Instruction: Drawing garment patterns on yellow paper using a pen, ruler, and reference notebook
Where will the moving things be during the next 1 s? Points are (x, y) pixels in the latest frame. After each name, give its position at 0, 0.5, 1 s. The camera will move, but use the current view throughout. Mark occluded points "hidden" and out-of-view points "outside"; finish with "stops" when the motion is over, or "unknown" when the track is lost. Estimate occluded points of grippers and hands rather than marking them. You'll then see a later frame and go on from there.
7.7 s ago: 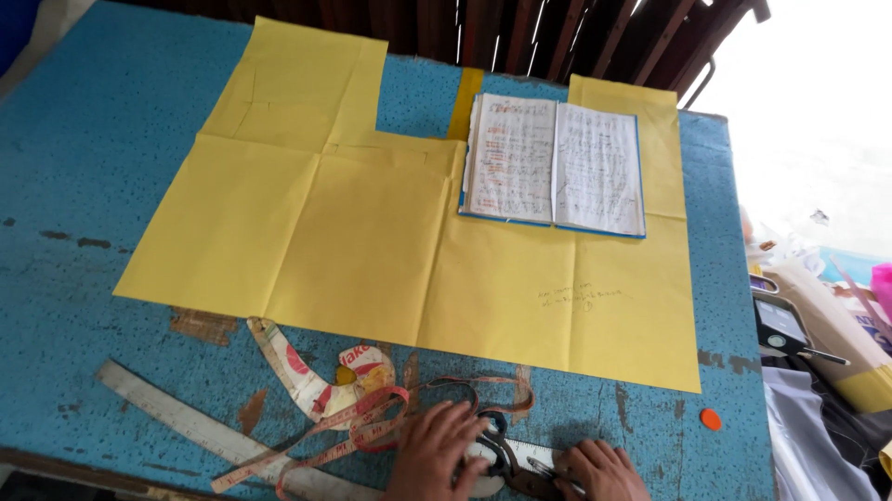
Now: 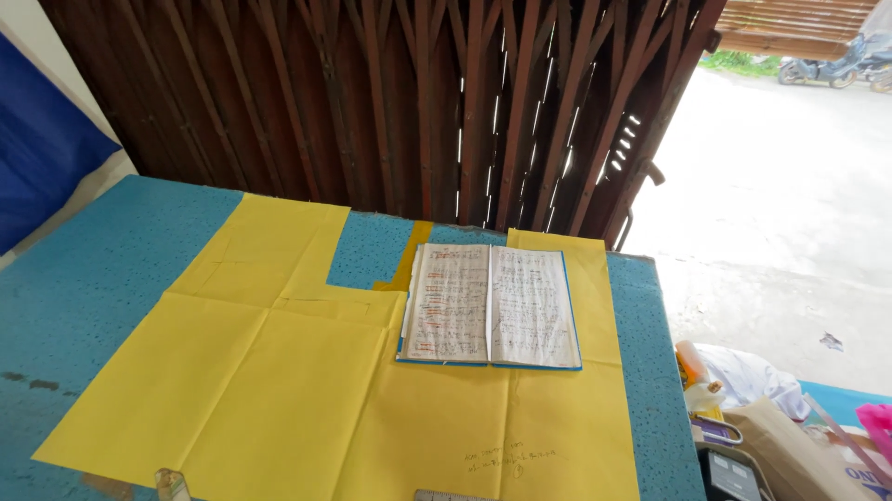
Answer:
short straight metal ruler: (453, 497) (453, 497) (517, 499)

